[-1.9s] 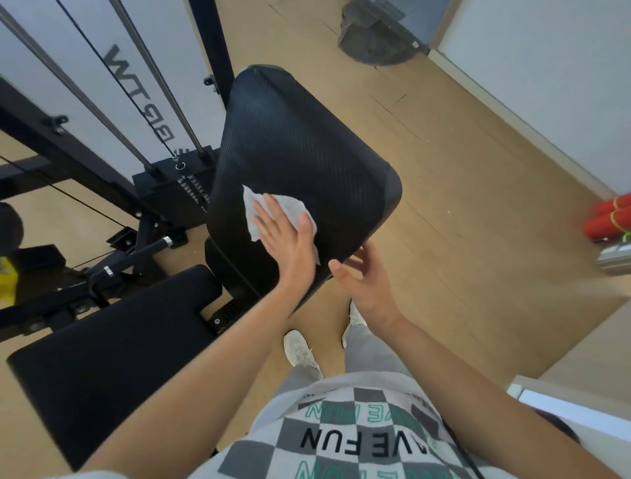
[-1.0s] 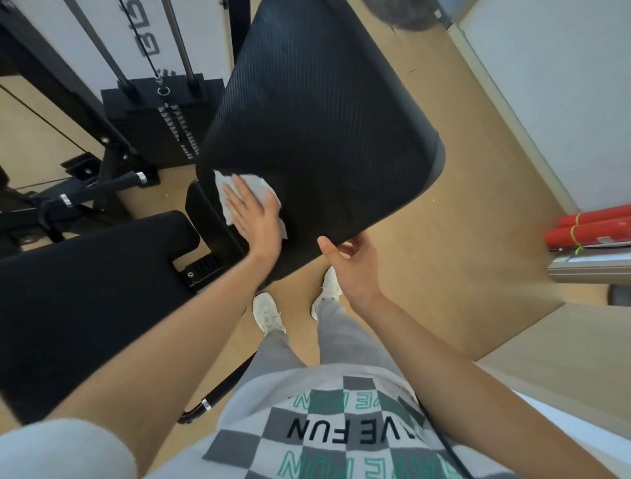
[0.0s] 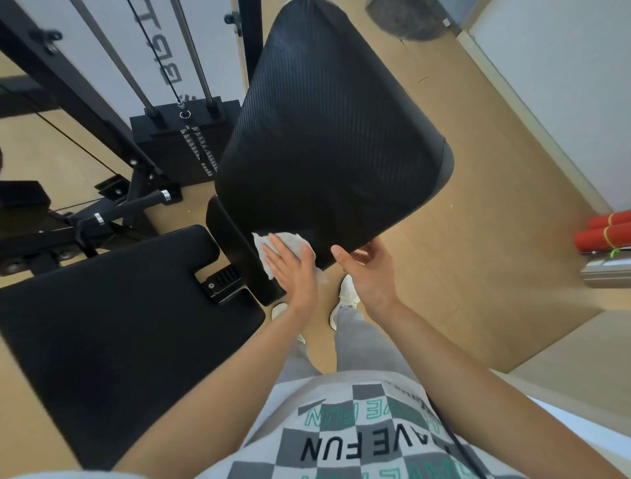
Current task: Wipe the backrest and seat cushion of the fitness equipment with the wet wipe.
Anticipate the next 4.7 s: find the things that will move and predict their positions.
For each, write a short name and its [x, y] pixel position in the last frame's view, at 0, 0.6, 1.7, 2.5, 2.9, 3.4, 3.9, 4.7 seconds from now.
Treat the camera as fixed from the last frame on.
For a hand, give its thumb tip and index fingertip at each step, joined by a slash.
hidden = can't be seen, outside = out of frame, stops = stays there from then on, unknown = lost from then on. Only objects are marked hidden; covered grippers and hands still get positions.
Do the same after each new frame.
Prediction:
white wet wipe: [285, 252] [257, 217] [280, 263] [237, 240] [252, 270] [235, 249] [237, 265] [235, 261]
left hand: [301, 243]/[272, 238] [269, 206]/[241, 203] [296, 255]/[261, 248] [251, 232]/[231, 226] [252, 265]/[243, 255] [227, 260]/[222, 244] [247, 278]/[228, 270] [247, 276]/[237, 264]
right hand: [334, 245]/[350, 233] [333, 243]/[351, 229] [307, 274]/[320, 260] [292, 273]/[309, 268] [262, 309]/[259, 305] [250, 278]/[237, 257] [253, 269]/[255, 266] [246, 263]/[235, 259]

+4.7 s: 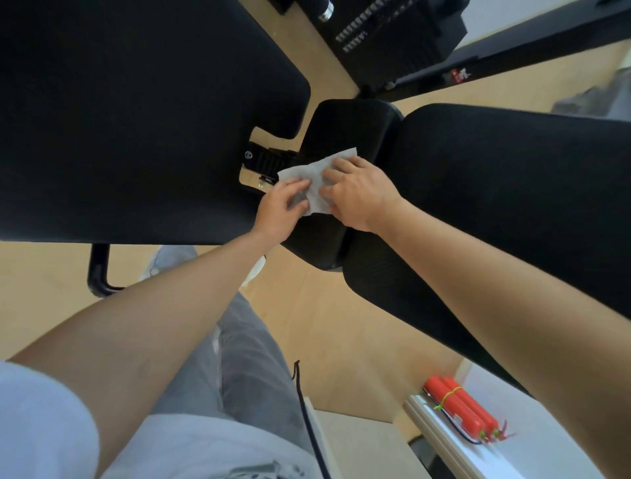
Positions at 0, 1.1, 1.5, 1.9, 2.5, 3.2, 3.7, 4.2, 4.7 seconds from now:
white wet wipe: [317, 181] [345, 114] [326, 163] [301, 222] [330, 154] [316, 208] [321, 207] [305, 224] [242, 285]
left hand: [305, 204]/[307, 181] [341, 124]/[341, 96] [316, 180]/[311, 154] [296, 237]/[290, 211] [321, 168]/[317, 140] [306, 218]/[303, 189] [317, 222]/[312, 196] [301, 234]/[297, 223] [228, 286]/[230, 280]
right hand: [330, 202]/[321, 182] [361, 139]/[355, 104] [333, 185]/[331, 153] [308, 249]/[304, 217] [353, 179]/[354, 154] [332, 233]/[333, 207] [352, 220]/[349, 206] [327, 243]/[325, 227] [271, 272]/[258, 273]

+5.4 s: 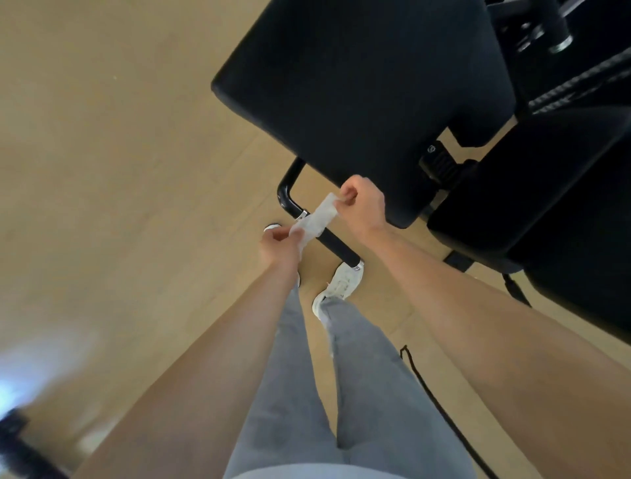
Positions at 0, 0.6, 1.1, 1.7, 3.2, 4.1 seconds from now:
white wet wipe: [315, 220] [318, 233] [350, 261] [315, 232] [375, 235] [574, 11]
left hand: [297, 230]/[292, 231] [322, 235]/[321, 234] [347, 266]/[345, 256] [319, 235]/[310, 231] [370, 223]/[365, 222] [544, 5]/[533, 3]
right hand: [340, 202]/[341, 196] [321, 228]/[317, 227] [354, 255]/[349, 246] [326, 229]/[319, 222] [382, 239]/[391, 241] [606, 4]/outside

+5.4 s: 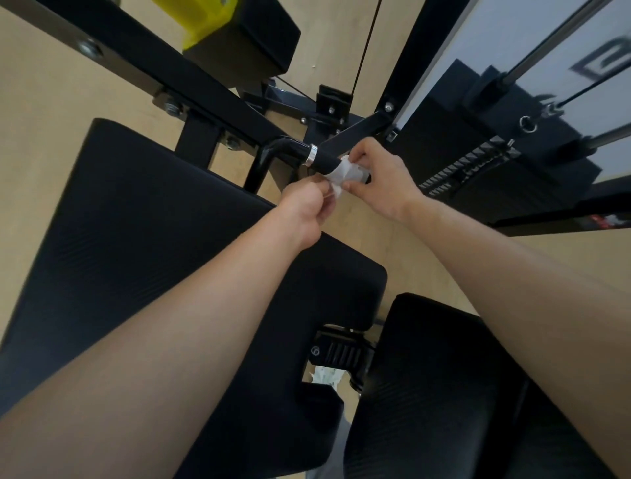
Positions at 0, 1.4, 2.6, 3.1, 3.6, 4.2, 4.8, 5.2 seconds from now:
white wet wipe: [345, 174] [358, 189] [349, 173] [353, 173] [357, 175] [380, 219] [381, 205] [358, 194]
left hand: [333, 185]/[337, 175] [301, 175]/[285, 138] [301, 177]/[285, 137] stops
right hand: [344, 184]/[350, 160] [356, 190]/[362, 166] [355, 173]/[348, 162] [353, 176]/[355, 162] [357, 182]/[361, 164] [385, 215]/[378, 220] [384, 201]/[377, 203] [364, 195]/[362, 192]

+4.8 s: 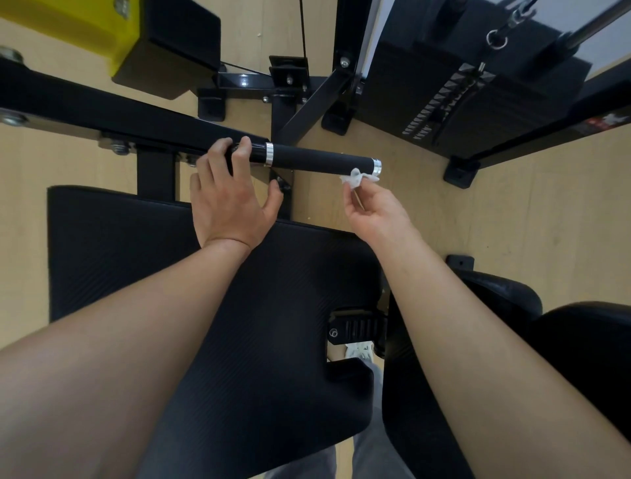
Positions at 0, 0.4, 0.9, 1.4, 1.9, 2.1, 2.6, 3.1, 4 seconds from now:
white wet wipe: [357, 180] [329, 178] [294, 173] [286, 173] [345, 179] [325, 177] [365, 183] [308, 267] [298, 327]
left hand: [270, 180]/[238, 142] [270, 180]/[238, 143] [270, 181]/[237, 143] [268, 184]/[239, 143] [266, 184]/[239, 143] [267, 184]/[238, 143] [267, 184]/[239, 142] [246, 201]/[239, 167] [290, 318]/[287, 316]
right hand: [358, 177]/[353, 179] [335, 177]/[332, 174] [300, 173]/[298, 169] [296, 173]/[294, 166] [355, 173]/[351, 175] [336, 174]/[335, 171] [373, 181]/[369, 180] [322, 273]/[313, 257] [308, 316]/[304, 317]

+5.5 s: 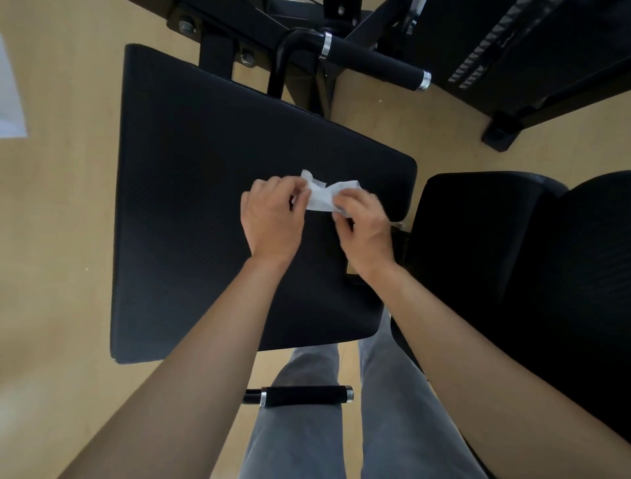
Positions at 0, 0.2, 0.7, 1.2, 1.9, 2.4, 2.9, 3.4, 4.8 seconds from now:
white wet wipe: [329, 195] [328, 197] [349, 170] [345, 172] [364, 195] [390, 176] [329, 165] [336, 164] [273, 119]
left hand: [304, 188]/[299, 177] [285, 187]/[281, 190] [280, 198]/[259, 167] [282, 198]/[260, 168] [280, 198]/[260, 169] [280, 198]/[259, 169] [277, 199]/[259, 168] [318, 208]/[319, 170] [259, 155]/[251, 108]
right hand: [339, 216]/[335, 199] [323, 239]/[320, 205] [341, 203]/[345, 182] [318, 203]/[324, 170] [331, 229]/[354, 198] [355, 208]/[378, 179] [318, 213]/[309, 172] [341, 201]/[340, 170] [289, 162]/[286, 118]

